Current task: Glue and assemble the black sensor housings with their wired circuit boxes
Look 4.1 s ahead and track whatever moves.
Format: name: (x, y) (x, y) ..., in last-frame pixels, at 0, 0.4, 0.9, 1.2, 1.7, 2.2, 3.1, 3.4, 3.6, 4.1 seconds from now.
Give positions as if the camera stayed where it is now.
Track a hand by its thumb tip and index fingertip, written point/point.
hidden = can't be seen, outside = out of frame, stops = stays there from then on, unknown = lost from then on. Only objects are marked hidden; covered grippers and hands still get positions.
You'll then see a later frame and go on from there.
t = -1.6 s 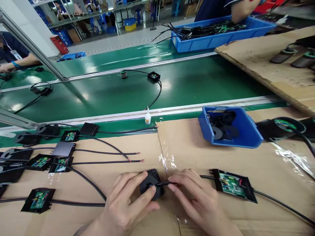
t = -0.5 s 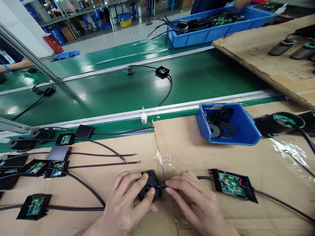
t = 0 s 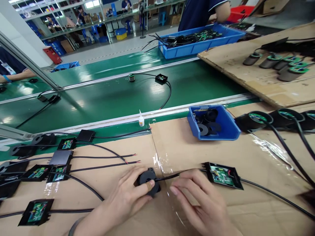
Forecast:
black sensor housing with wired circuit box: (150, 182) (150, 186) (149, 197) (150, 198) (147, 200) (147, 199) stops
black round cap: (148, 182) (149, 187) (149, 200) (150, 200) (147, 203) (147, 201) (145, 200) (144, 199) (146, 199) (145, 201)
left hand: (149, 193)/(152, 182) (142, 196)/(154, 195) (149, 200)/(158, 189) (147, 196)/(157, 187) (149, 199)/(156, 187) (147, 194)/(155, 183) (145, 207)/(156, 185) (147, 204)/(156, 189) (148, 197)/(155, 187) (148, 203)/(159, 189)
right hand: (175, 185)/(170, 187) (154, 202)/(148, 174) (153, 207)/(149, 178) (149, 207)/(144, 177) (148, 208)/(142, 182) (146, 209)/(141, 183) (144, 211)/(141, 183) (144, 207)/(142, 186) (144, 206)/(142, 183) (146, 208)/(141, 183)

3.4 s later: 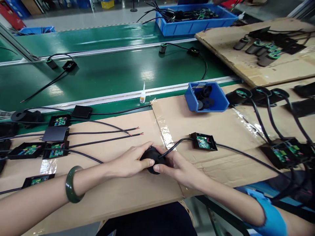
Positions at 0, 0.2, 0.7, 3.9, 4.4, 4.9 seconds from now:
black round cap: (152, 161) (154, 160) (154, 161) hidden (153, 154) (154, 163)

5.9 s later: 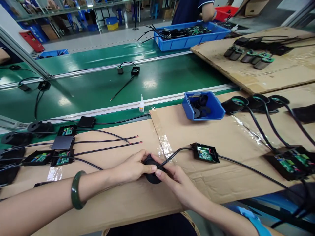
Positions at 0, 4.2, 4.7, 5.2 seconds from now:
black sensor housing with wired circuit box: (153, 169) hidden (4, 210) (4, 210)
black sensor housing with wired circuit box: hidden (190, 144) (133, 147) (129, 177)
left hand: (159, 170)/(154, 160) (186, 166)/(164, 132) (133, 144)/(132, 137) (122, 177)/(135, 169)
right hand: (155, 170)/(147, 155) (189, 149)/(186, 129) unknown

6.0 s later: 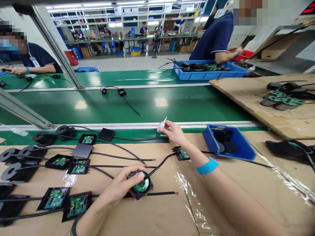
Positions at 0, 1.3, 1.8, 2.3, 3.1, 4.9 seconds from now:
black sensor housing with wired circuit box: (140, 184) (154, 197) (153, 196) (153, 196) (153, 196) (159, 202)
white glue bottle: (161, 126) (205, 211) (195, 218) (191, 221) (187, 213) (200, 227)
left hand: (146, 177)/(148, 174) (163, 216)/(161, 188) (161, 213)/(160, 186) (160, 212)/(160, 185) (158, 211)/(160, 186) (176, 235)/(162, 193)
right hand: (160, 127)/(161, 126) (201, 213)/(194, 199) (183, 219)/(181, 203) (180, 218)/(178, 204) (178, 209)/(177, 200) (192, 224)/(194, 208)

